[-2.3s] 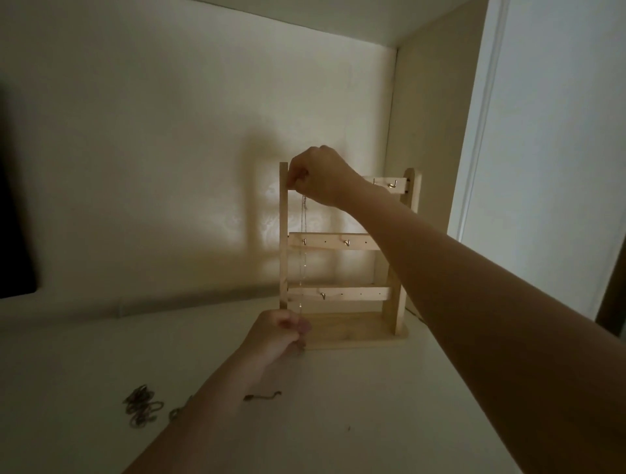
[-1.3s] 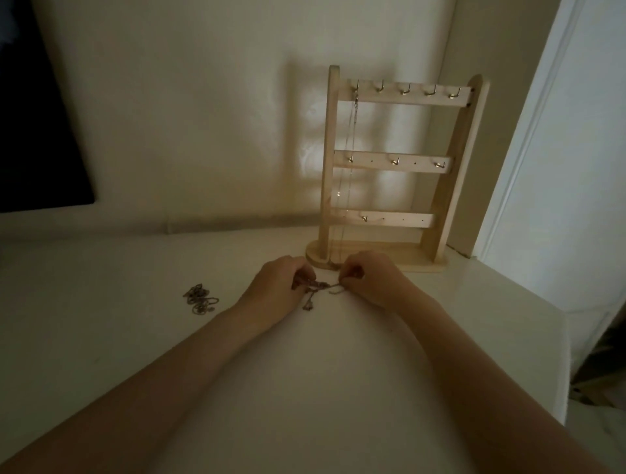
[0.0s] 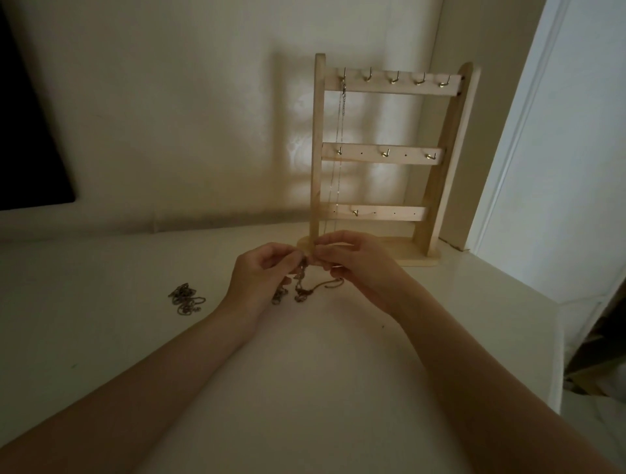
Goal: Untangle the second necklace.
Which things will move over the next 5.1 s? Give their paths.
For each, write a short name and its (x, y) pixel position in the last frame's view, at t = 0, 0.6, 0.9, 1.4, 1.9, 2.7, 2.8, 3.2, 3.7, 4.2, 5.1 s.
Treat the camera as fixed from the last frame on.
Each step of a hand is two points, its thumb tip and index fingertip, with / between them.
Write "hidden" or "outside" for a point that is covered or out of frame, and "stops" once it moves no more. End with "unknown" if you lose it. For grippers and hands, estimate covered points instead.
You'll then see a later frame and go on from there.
tangled thin chain necklace with small pendant: (301, 268) (313, 268) (307, 271) (307, 271) (315, 270) (323, 273) (323, 276) (323, 277) (317, 276) stops
left hand: (300, 253)/(303, 252) (306, 251)/(307, 250) (306, 255)/(307, 249) (305, 255)/(310, 255) (310, 253)/(317, 262) (324, 260)/(319, 246) (325, 262)/(320, 246) (327, 262)/(320, 243) (317, 261)/(309, 250) (318, 267)/(312, 254) (316, 272)/(307, 262)
right hand: (312, 253)/(311, 246) (315, 260)/(311, 248) (309, 261)/(308, 240) (307, 256)/(311, 240) (314, 261)/(315, 250) (318, 259)/(318, 244) (319, 260)/(316, 243) (326, 268)/(321, 253) (324, 269)/(322, 273) (316, 272)/(319, 278) (318, 274)/(325, 268)

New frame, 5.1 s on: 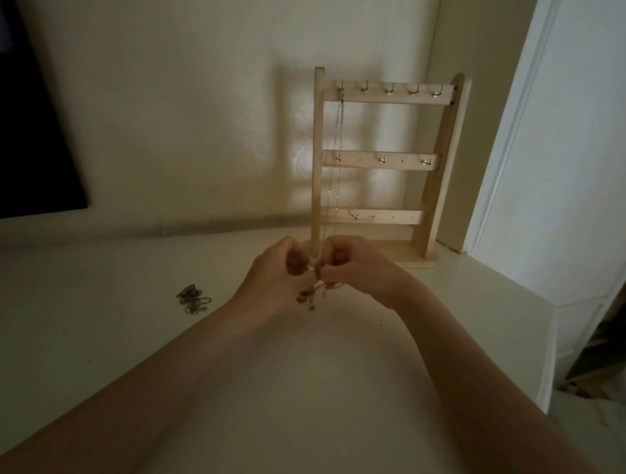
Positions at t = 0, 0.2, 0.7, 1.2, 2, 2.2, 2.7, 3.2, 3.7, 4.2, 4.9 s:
tangled thin chain necklace with small pendant: (317, 280) (316, 280) (315, 280) (309, 282) (318, 265) (318, 266) (321, 268) (321, 273) (310, 274) (313, 277) (313, 279)
left hand: (317, 273)/(308, 263) (309, 268)/(304, 262) (315, 268)/(312, 263) (302, 261)/(301, 260) (309, 252)/(318, 271) (313, 256)/(320, 269) (318, 261)/(323, 257) (323, 266)/(322, 256) (313, 256)/(316, 257) (315, 265)/(315, 265) (315, 264)/(316, 269)
right hand: (319, 274)/(326, 269) (314, 276)/(317, 267) (317, 264)/(314, 257) (314, 279)/(308, 281) (317, 252)/(325, 269) (328, 246)/(325, 261) (322, 252)/(320, 263) (321, 259)/(316, 270) (319, 251)/(316, 250) (316, 267)/(315, 270) (317, 267)/(314, 267)

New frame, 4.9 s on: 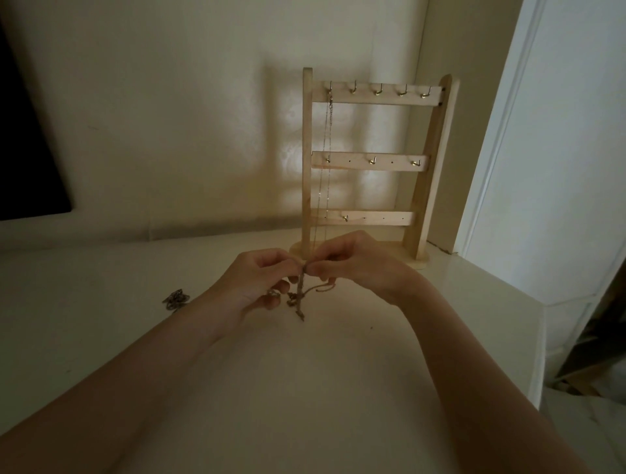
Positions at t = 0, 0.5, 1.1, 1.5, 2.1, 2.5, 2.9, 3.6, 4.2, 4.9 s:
tangled thin chain necklace with small pendant: (301, 282) (311, 284) (306, 281) (313, 277) (313, 283) (312, 282) (313, 285) (313, 283) (311, 289) (311, 292)
left hand: (304, 267)/(305, 272) (308, 262)/(311, 274) (306, 254)/(306, 271) (310, 254)/(313, 263) (312, 262)/(308, 257) (300, 256)/(303, 250) (310, 267)/(313, 266) (306, 258)/(310, 265) (306, 269)/(296, 260) (312, 294)/(310, 280)
right hand: (306, 270)/(303, 270) (309, 265)/(303, 278) (307, 264)/(300, 267) (313, 254)/(310, 263) (309, 264)/(305, 272) (309, 260)/(310, 268) (308, 263)/(309, 272) (309, 263)/(312, 272) (307, 279)/(315, 268) (309, 286)/(313, 267)

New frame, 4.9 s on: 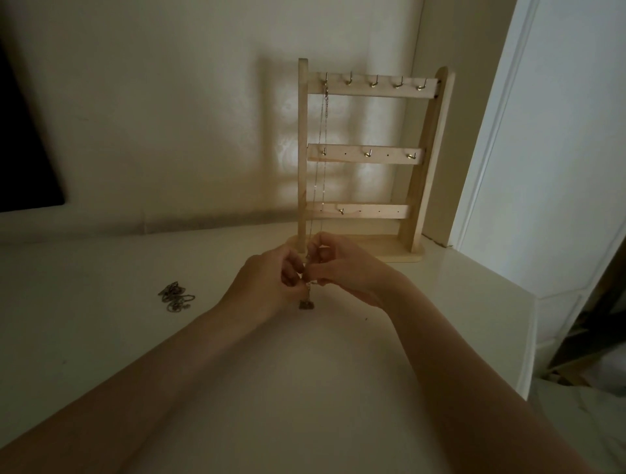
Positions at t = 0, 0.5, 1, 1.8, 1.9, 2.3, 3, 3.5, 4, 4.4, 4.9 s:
tangled thin chain necklace with small pendant: (306, 284) (301, 286) (305, 288) (309, 282) (307, 279) (308, 281) (313, 277) (320, 280) (299, 283) (313, 278) (328, 250)
left hand: (308, 286)/(306, 272) (296, 271)/(299, 273) (304, 283)/(305, 277) (307, 267)/(308, 262) (306, 263)/(306, 260) (307, 267)/(307, 267) (300, 255)/(304, 252) (320, 273)/(324, 275) (279, 239)/(281, 242) (311, 281)/(315, 282) (288, 249)/(297, 257)
right hand: (305, 278)/(309, 260) (303, 281)/(301, 272) (303, 277)/(313, 289) (302, 262)/(303, 272) (301, 257)/(301, 267) (307, 257)/(305, 259) (310, 247)/(305, 249) (308, 239)/(309, 242) (318, 234)/(314, 219) (333, 222)/(330, 209) (363, 215)/(356, 214)

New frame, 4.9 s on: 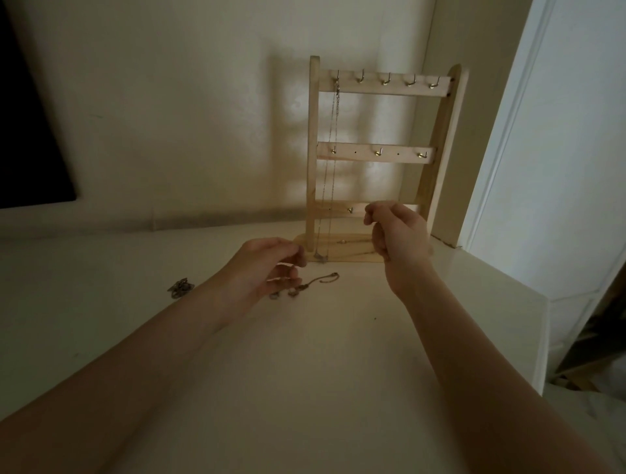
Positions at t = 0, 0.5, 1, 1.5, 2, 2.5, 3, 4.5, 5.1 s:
tangled thin chain necklace with small pendant: (337, 249) (308, 271) (312, 263) (316, 265) (308, 269) (309, 272) (306, 272) (314, 273) (321, 275)
left hand: (297, 247)/(307, 255) (306, 257)/(317, 264) (303, 265)/(308, 260) (306, 257)/(309, 260) (307, 261)/(308, 264) (309, 264)/(312, 271) (302, 260)/(306, 267) (318, 263)/(317, 252) (322, 269)/(325, 269)
right hand: (373, 214)/(367, 213) (314, 260)/(302, 261) (322, 248)/(321, 250) (313, 253)/(310, 254) (309, 263)/(310, 261) (314, 267)/(313, 268) (307, 256)/(308, 258) (312, 258)/(311, 267) (315, 250)/(318, 249)

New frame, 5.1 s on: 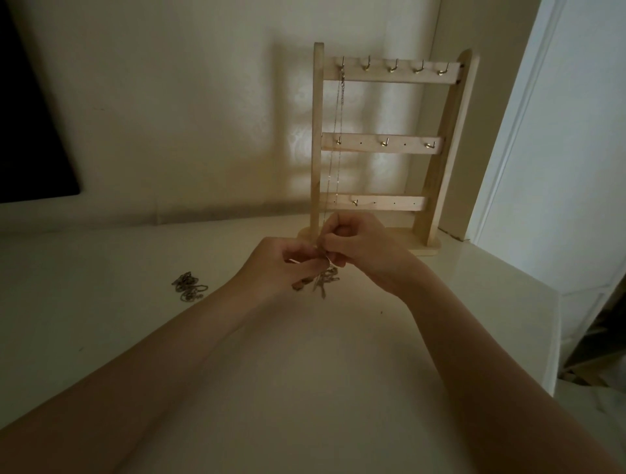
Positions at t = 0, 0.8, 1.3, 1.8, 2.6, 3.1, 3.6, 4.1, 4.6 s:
tangled thin chain necklace with small pendant: (326, 268) (312, 265) (314, 265) (313, 268) (318, 265) (317, 270) (312, 262) (311, 267) (315, 280)
left hand: (327, 262)/(330, 262) (305, 252)/(312, 251) (310, 251)/(306, 242) (316, 253)/(310, 243) (316, 253)/(317, 247) (319, 259)/(323, 262) (311, 248)/(315, 254) (314, 250)/(318, 262) (315, 270)/(319, 280)
right hand: (319, 243)/(324, 241) (324, 250)/(319, 241) (321, 256)/(316, 259) (315, 264)/(315, 268) (316, 256)/(319, 264) (317, 254)/(319, 243) (320, 248)/(320, 241) (313, 256)/(314, 262) (314, 277)/(318, 285)

